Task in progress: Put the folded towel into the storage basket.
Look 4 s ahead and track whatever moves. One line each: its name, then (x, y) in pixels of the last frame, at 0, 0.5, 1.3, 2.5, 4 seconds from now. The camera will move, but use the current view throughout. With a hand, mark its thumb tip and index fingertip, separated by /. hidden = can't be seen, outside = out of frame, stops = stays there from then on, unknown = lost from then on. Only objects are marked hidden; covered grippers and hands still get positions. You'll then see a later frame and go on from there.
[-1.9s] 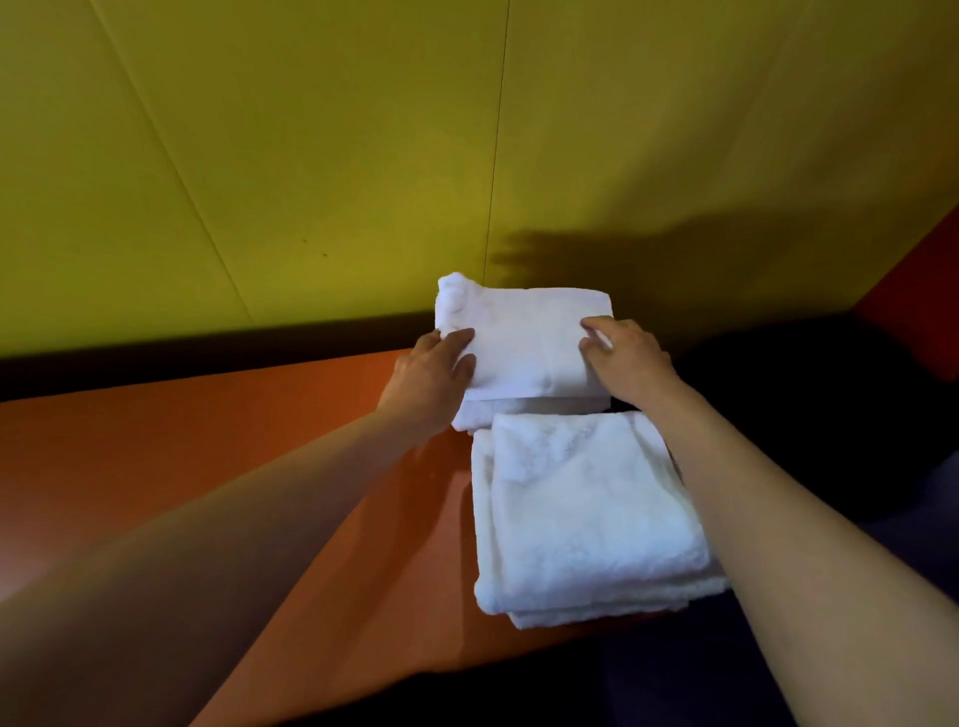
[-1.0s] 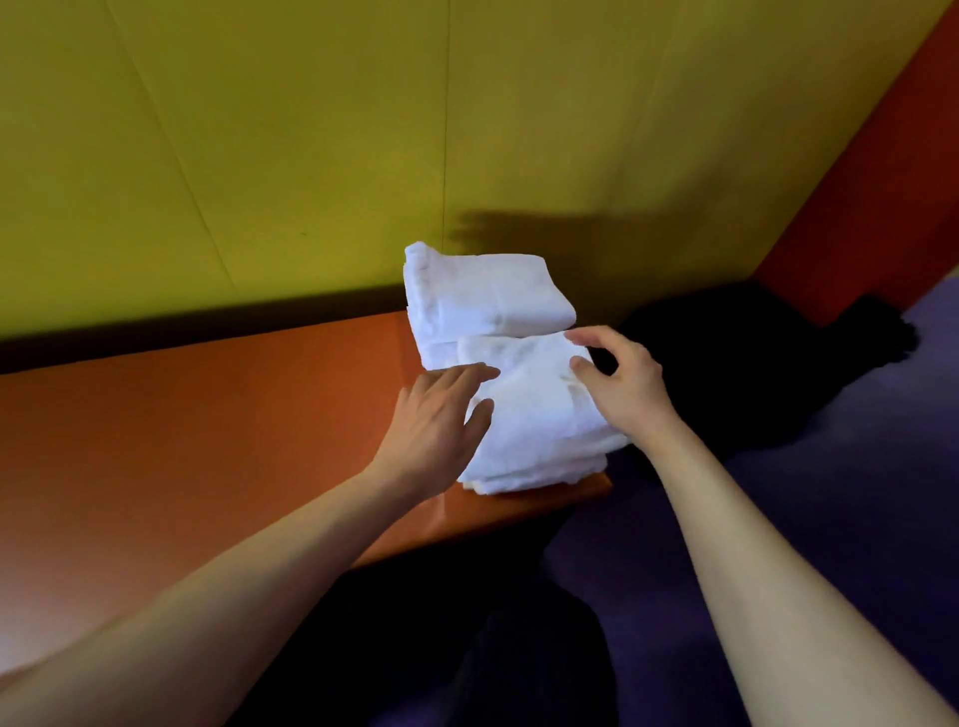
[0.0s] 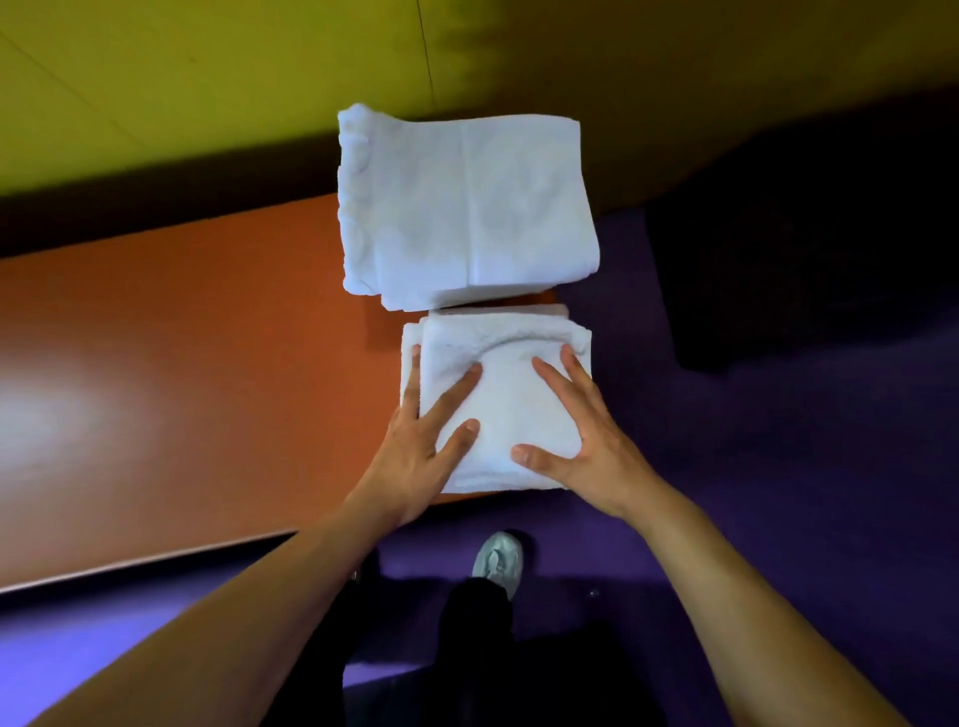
square stack of folded white towels: (499, 402) (501, 403) (612, 399) outside (873, 231)
left hand: (476, 422)/(476, 369) (486, 425)/(475, 372) (623, 431)/(610, 356) outside (908, 225)/(899, 202)
right hand: (511, 454)/(536, 360) (516, 443)/(540, 365) (656, 444)/(689, 349) outside (934, 212)/(933, 181)

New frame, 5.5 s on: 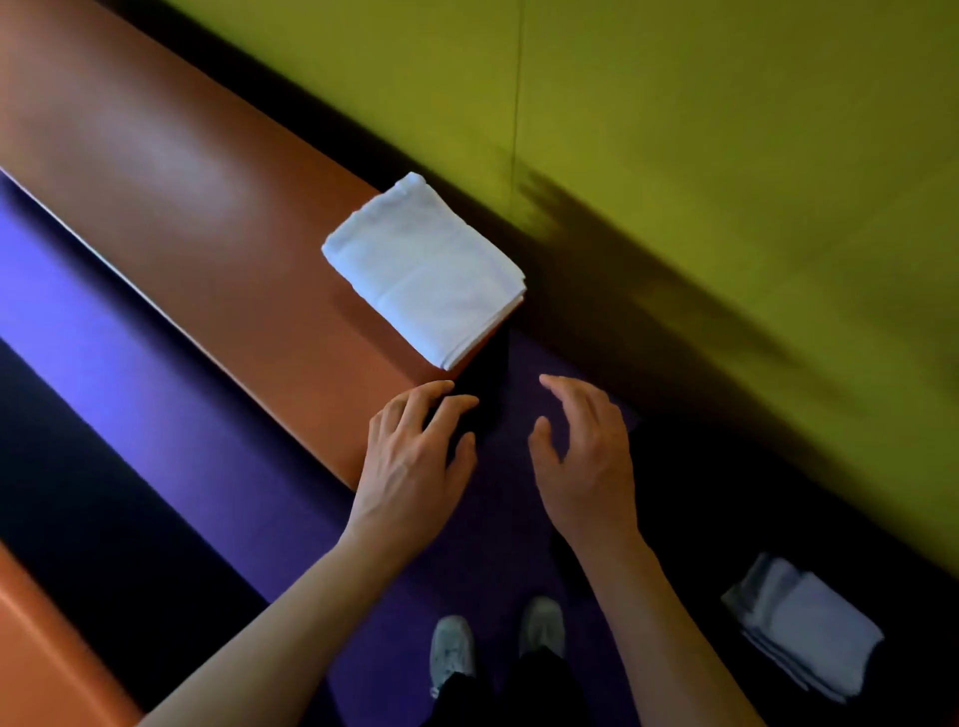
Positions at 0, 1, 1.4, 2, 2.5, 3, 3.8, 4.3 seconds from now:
oblong stack of folded white towels: (426, 271) (417, 241) (404, 214) (401, 273) (439, 311) (595, 482) (850, 686) (834, 635)
left hand: (463, 439)/(466, 405) (392, 244)/(415, 226) (384, 233)/(410, 211) (372, 303)/(396, 263) (407, 321)/(432, 279) (544, 485)/(576, 426) (801, 681)/(823, 619) (804, 615)/(846, 597)
right hand: (544, 422)/(547, 379) (427, 287)/(466, 266) (401, 261)/(456, 236) (411, 321)/(456, 289) (451, 347)/(495, 319) (609, 527)/(663, 480) outside/(913, 692) (822, 667)/(879, 672)

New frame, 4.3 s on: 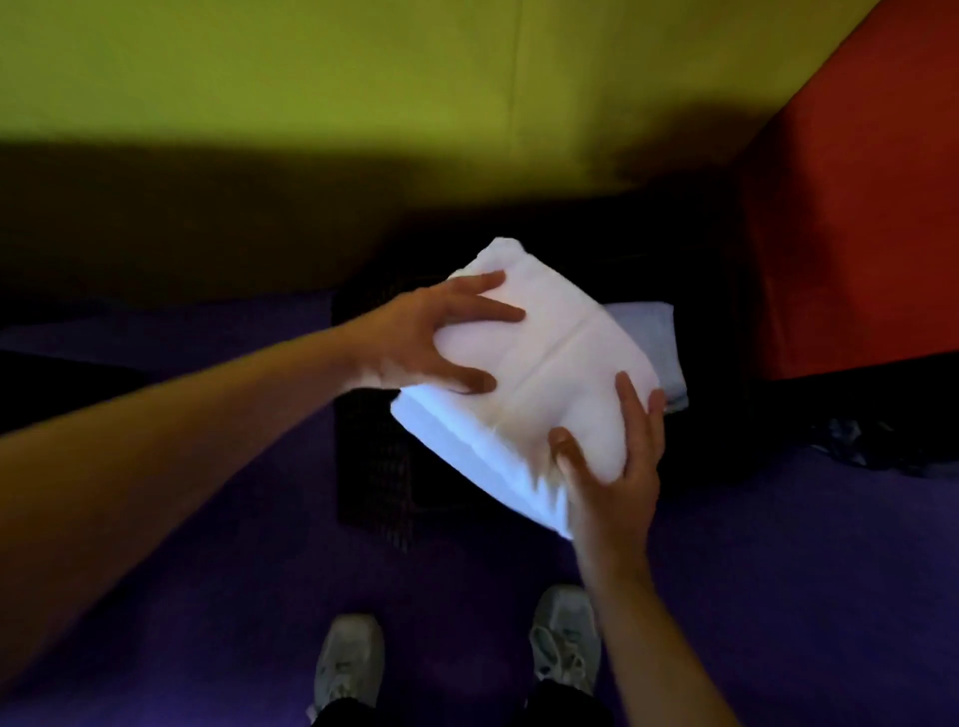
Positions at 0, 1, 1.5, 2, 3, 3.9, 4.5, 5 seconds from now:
oblong stack of folded white towels: (532, 382) (501, 382) (473, 379) (483, 386) (483, 386) (483, 386) (483, 386) hidden
dark brown woven basket lid: (372, 442) (372, 442) (372, 442) (372, 442) (323, 464) (239, 508) (339, 543) (545, 495)
left hand: (487, 389)/(521, 316) (469, 372)/(495, 347) (471, 416)/(495, 367) (483, 433)/(492, 362) (328, 467)/(312, 441) (241, 501)/(238, 490) (291, 562)/(317, 526) (469, 559)/(482, 496)
right hand: (549, 437)/(612, 379) (486, 412)/(513, 388) (509, 416)/(517, 364) (542, 413)/(557, 348) (476, 369)/(472, 339) (355, 430)/(341, 405) (679, 270)/(586, 257) (767, 425)/(759, 403)

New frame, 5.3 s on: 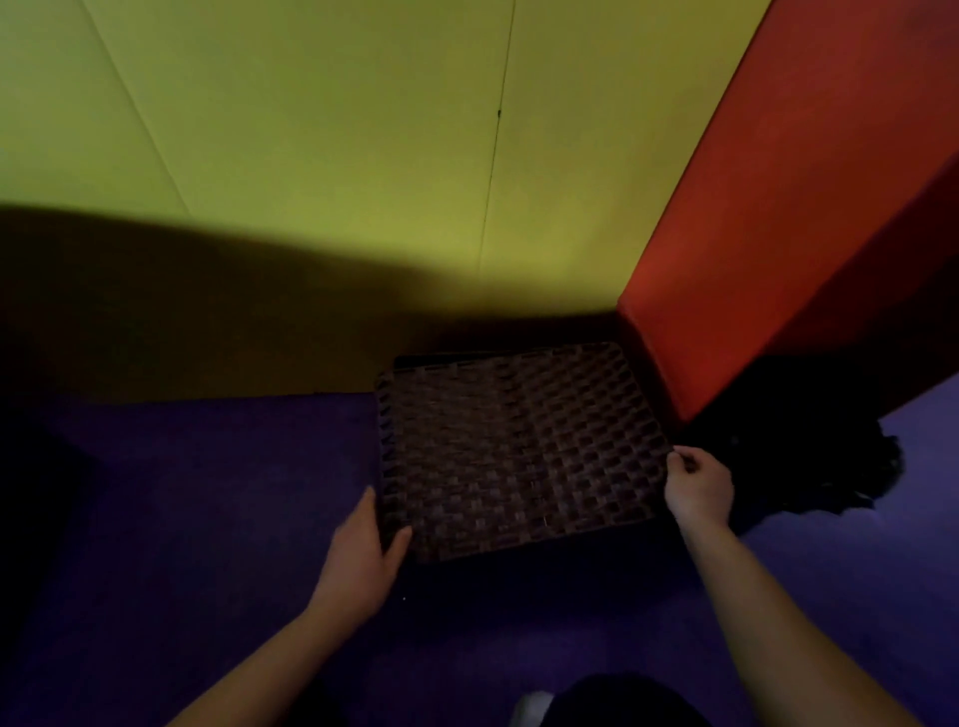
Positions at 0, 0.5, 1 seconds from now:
left hand: (407, 525)/(384, 486) (395, 494)/(394, 474) (399, 470)/(384, 446)

